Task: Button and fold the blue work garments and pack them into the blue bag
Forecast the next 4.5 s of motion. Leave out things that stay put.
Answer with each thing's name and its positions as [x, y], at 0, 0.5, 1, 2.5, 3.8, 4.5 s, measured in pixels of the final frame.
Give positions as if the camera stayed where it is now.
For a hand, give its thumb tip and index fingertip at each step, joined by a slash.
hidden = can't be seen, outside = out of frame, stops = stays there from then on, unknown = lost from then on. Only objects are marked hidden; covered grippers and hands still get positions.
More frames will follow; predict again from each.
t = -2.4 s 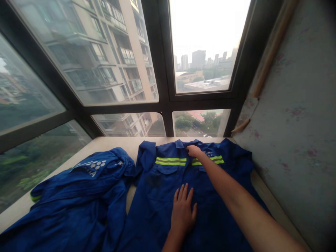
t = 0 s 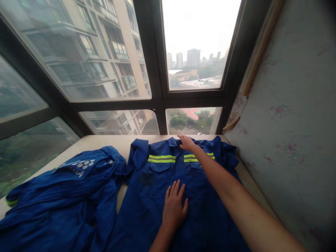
blue work jacket with yellow chest stripes: [180, 189] [181, 188] [181, 185] [180, 188] [178, 187] [181, 197]
left hand: [185, 199]/[185, 184] [186, 199]/[186, 184] [186, 203]/[186, 185] [185, 197]/[185, 183] [184, 193]/[183, 180] [191, 208]/[191, 199]
right hand: [181, 145]/[177, 137] [184, 149]/[184, 149] [182, 139]/[183, 136] [230, 142]/[229, 146] [219, 137]/[219, 136] outside

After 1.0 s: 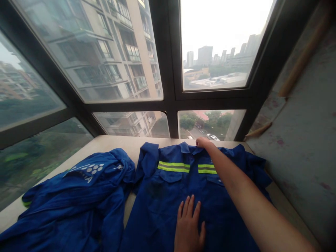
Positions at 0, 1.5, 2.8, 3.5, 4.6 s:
blue work jacket with yellow chest stripes: [193, 197] [194, 203] [192, 202] [198, 221] [201, 224]
left hand: [201, 224]/[201, 202] [200, 217]/[200, 199] [199, 211]/[198, 194] [209, 237]/[209, 222] outside
right hand: [195, 143]/[196, 141] [258, 154]/[256, 158] [243, 147]/[243, 144] outside outside

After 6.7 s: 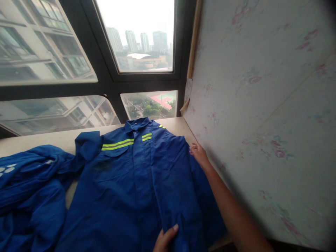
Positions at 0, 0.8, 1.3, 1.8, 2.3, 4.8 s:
blue work jacket with yellow chest stripes: [139, 176] [139, 180] [139, 178] [139, 178] [139, 180] [150, 171]
left hand: [175, 223]/[176, 213] [200, 208]/[196, 192] [205, 226]/[202, 214] [209, 236]/[201, 218] outside/[186, 247] [125, 239]/[127, 237]
right hand: [189, 148]/[190, 145] [206, 183]/[198, 168] [216, 204]/[209, 188] [214, 203]/[209, 195] [184, 208]/[181, 196] [198, 201]/[194, 190]

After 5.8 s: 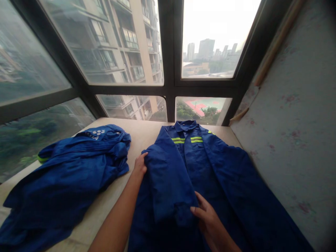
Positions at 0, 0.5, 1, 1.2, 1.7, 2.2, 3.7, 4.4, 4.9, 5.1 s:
blue work jacket with yellow chest stripes: [192, 172] [190, 172] [192, 174] [192, 175] [193, 177] [193, 178] [193, 175] [190, 172] [183, 166] [183, 167]
left hand: [149, 153]/[151, 151] [146, 154]/[149, 154] [141, 206]/[147, 206] [142, 228]/[149, 228] [137, 236]/[132, 218] outside/[137, 235] outside/[135, 237] [131, 174]/[129, 172] [142, 157]/[143, 157] [141, 158]/[141, 160]
right hand: [192, 207]/[187, 190] [174, 226]/[171, 225] [166, 236]/[161, 219] [169, 233]/[163, 222] outside/[164, 233] outside/[153, 235] outside [174, 224]/[167, 224] [163, 135]/[159, 134] [162, 137]/[162, 137]

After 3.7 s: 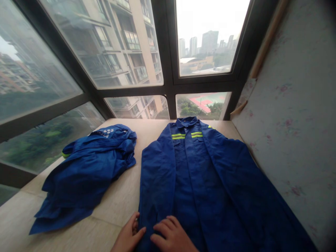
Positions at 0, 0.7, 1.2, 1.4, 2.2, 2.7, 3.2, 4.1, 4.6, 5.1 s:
blue work jacket with yellow chest stripes: [192, 165] [189, 163] [184, 158] [184, 159] [186, 161] [188, 163] [191, 164] [193, 163] [193, 163] [191, 163]
left hand: [148, 227]/[143, 216] [138, 166]/[136, 165] [147, 151]/[148, 151] [146, 153]/[146, 155] [163, 177]/[164, 166] [164, 169]/[163, 161] [148, 214]/[151, 207] [148, 219]/[154, 216] [163, 230]/[170, 222] [160, 212]/[165, 205]
right hand: outside/[153, 242] [175, 206]/[169, 206] [165, 131]/[162, 130] [165, 134]/[165, 133] [164, 156]/[163, 149] [158, 235]/[158, 212] [160, 226]/[156, 220] [160, 233]/[156, 221] [176, 223]/[170, 217] [180, 214]/[169, 205]

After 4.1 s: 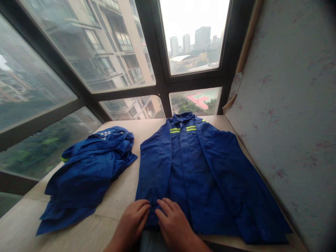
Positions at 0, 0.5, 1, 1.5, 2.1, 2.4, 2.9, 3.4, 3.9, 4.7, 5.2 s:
left hand: [147, 212]/[152, 209] [162, 221]/[168, 213] [158, 205]/[162, 198] [168, 193]/[165, 179] [163, 196]/[161, 182] [166, 191]/[162, 179] [185, 205]/[190, 190] [257, 251]/[259, 236] [274, 250]/[271, 240] [267, 212]/[264, 213] [258, 213]/[253, 210]
right hand: [159, 222]/[154, 212] [174, 214]/[168, 208] [177, 205]/[166, 197] [214, 186]/[212, 173] [210, 191]/[209, 178] [218, 183]/[216, 173] [245, 191]/[243, 178] [264, 208]/[265, 194] [271, 209]/[265, 199] [269, 208]/[261, 197] [231, 142]/[229, 143]

